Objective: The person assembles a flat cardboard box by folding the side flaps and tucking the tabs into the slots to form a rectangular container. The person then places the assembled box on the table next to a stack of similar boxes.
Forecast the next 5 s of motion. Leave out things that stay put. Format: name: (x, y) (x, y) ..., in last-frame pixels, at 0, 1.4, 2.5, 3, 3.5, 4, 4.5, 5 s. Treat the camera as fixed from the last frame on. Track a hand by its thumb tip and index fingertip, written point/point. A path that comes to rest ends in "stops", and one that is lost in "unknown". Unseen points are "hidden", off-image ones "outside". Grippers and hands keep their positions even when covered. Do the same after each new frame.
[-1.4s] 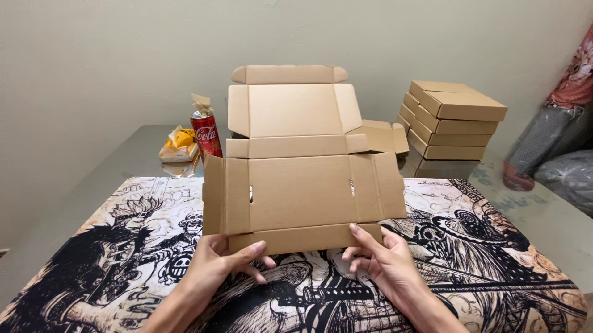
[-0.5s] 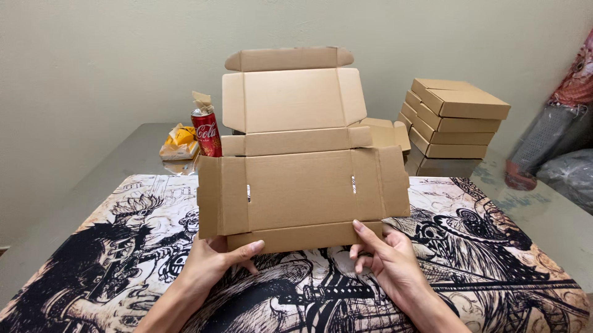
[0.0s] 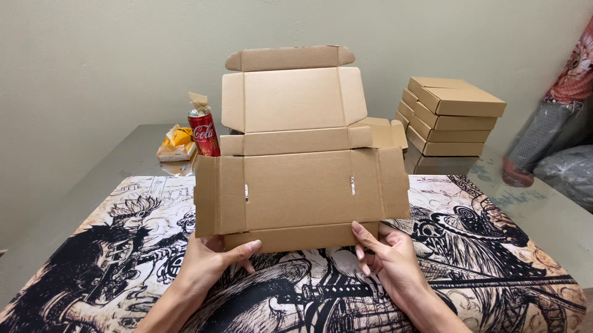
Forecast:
left hand: (260, 250)/(249, 225) (259, 249)/(245, 235) (255, 243)/(252, 233) (251, 243)/(246, 235) (254, 241)/(247, 234) (256, 244)/(247, 231) (257, 246)/(246, 237) (263, 254)/(257, 231)
right hand: (354, 234)/(358, 239) (352, 235)/(359, 227) (353, 235)/(358, 231) (351, 234)/(354, 230) (352, 235)/(350, 229) (356, 231)/(359, 234) (355, 230)/(373, 222) (362, 228)/(362, 225)

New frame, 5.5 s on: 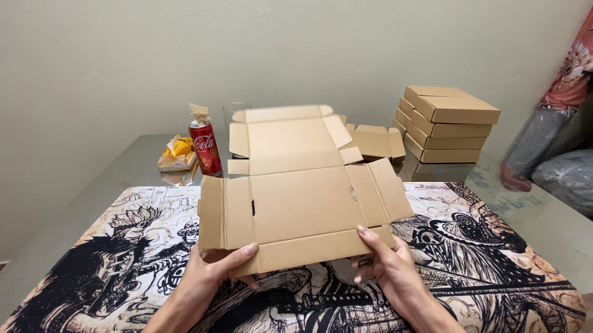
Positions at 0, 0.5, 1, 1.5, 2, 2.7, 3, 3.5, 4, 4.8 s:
flat unfolded cardboard box blank: (298, 175) (303, 174) (311, 170) (318, 169) (317, 173) (308, 186) (291, 202) (275, 212) (272, 211) (272, 200)
left hand: (255, 254)/(256, 236) (245, 246)/(249, 231) (261, 256)/(259, 251) (265, 260)/(268, 257) (258, 260)/(268, 259) (242, 256)/(260, 241) (245, 246)/(254, 246) (260, 258)/(262, 249) (258, 257)/(258, 234) (259, 254)/(253, 235)
right hand: (362, 236)/(363, 231) (359, 237)/(368, 233) (356, 240)/(355, 244) (363, 233)/(364, 239) (359, 242)/(365, 238) (349, 253)/(352, 251) (344, 261)/(349, 240) (346, 248)/(338, 241) (345, 251)/(335, 245) (333, 273)/(327, 260)

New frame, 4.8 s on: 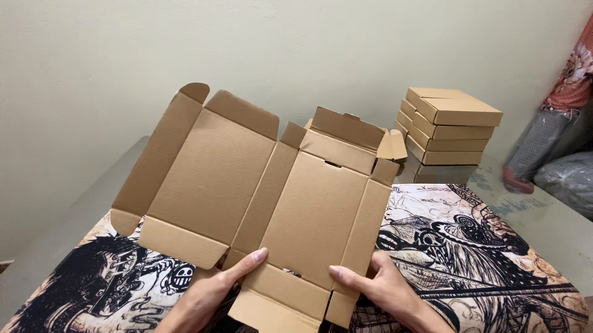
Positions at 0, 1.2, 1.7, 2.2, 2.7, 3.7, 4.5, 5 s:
flat unfolded cardboard box blank: (274, 202) (262, 202) (251, 199) (245, 197) (258, 204) (233, 203) (276, 182) (298, 175)
left hand: (262, 255)/(256, 237) (275, 267)/(274, 269) (272, 258)/(274, 257) (264, 256)/(259, 242) (274, 265)/(273, 255) (273, 259)/(260, 241) (245, 254)/(285, 258) (255, 263)/(250, 238)
right hand: (335, 275)/(329, 262) (340, 260)/(333, 256) (332, 266)/(332, 269) (344, 251)/(344, 262) (330, 275)/(330, 282) (329, 272)/(326, 278) (375, 232)/(370, 229) (390, 225)/(389, 225)

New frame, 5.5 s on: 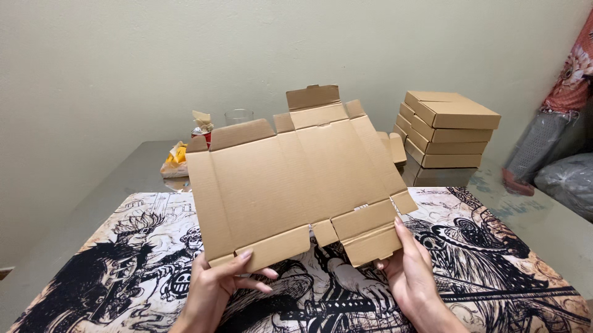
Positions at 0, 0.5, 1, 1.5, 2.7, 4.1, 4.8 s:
flat unfolded cardboard box blank: (306, 177) (309, 178) (308, 179) (308, 179) (312, 179) (338, 196) (348, 196)
left hand: (251, 260)/(258, 254) (262, 268)/(265, 247) (265, 268)/(259, 248) (268, 271)/(262, 249) (279, 283)/(289, 276) (287, 292)/(289, 289) (281, 276)/(282, 296)
right hand: (399, 226)/(390, 226) (387, 229)/(391, 237) (373, 234)/(376, 229) (360, 240)/(365, 252) (363, 239)/(359, 263) (342, 250)/(346, 284) (346, 253)/(351, 280)

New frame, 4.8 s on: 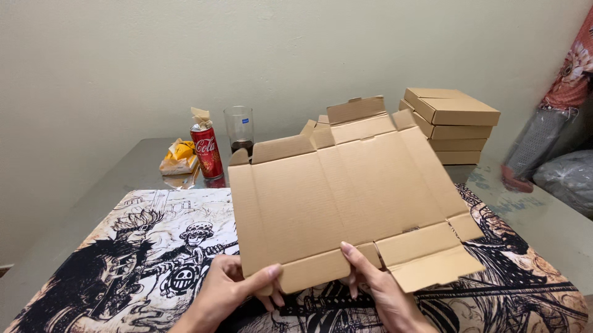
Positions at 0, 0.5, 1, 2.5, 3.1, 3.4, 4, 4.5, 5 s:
flat unfolded cardboard box blank: (348, 194) (352, 200) (327, 192) (318, 168) (317, 164) (317, 165) (308, 170) (287, 161) (288, 172)
left hand: (281, 274)/(282, 294) (269, 263)/(276, 261) (282, 286)/(269, 254) (263, 260)/(256, 269) (273, 270)/(280, 265) (270, 268)/(276, 252) (263, 257)/(271, 251) (253, 249)/(260, 245) (274, 275)/(273, 277)
right hand: (345, 251)/(350, 278) (336, 263)/(351, 296) (347, 253)/(345, 255) (355, 244)/(353, 228) (367, 237)/(364, 227) (371, 233)/(367, 221) (366, 236)/(362, 227) (358, 239)/(354, 243) (373, 235)/(371, 235)

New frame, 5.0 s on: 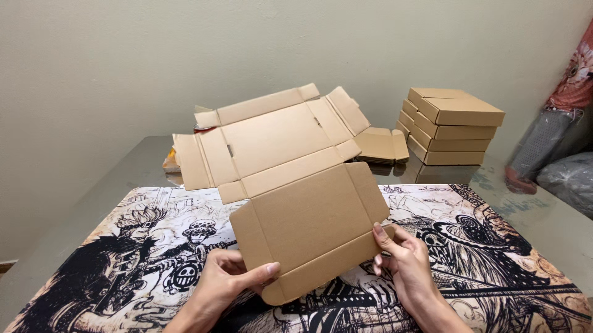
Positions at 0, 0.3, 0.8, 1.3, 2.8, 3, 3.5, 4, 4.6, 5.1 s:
flat unfolded cardboard box blank: (290, 170) (292, 168) (288, 188) (292, 172) (270, 186) (262, 184) (264, 181) (244, 192) (256, 220) (314, 189)
left hand: (276, 272)/(275, 275) (278, 274)/(276, 275) (280, 276)/(273, 295) (271, 262)/(280, 267) (283, 277)/(285, 268) (285, 274)/(286, 274) (268, 254)/(278, 290) (267, 248)/(277, 253) (272, 268)/(287, 277) (226, 225)/(253, 230)
right hand: (375, 234)/(373, 234) (364, 236)/(365, 246) (376, 230)/(378, 229) (357, 251)/(359, 251) (344, 262)/(338, 250) (341, 264)/(336, 264) (340, 262)/(338, 260) (336, 270)/(334, 279) (368, 235)/(361, 233) (403, 223)/(404, 232)

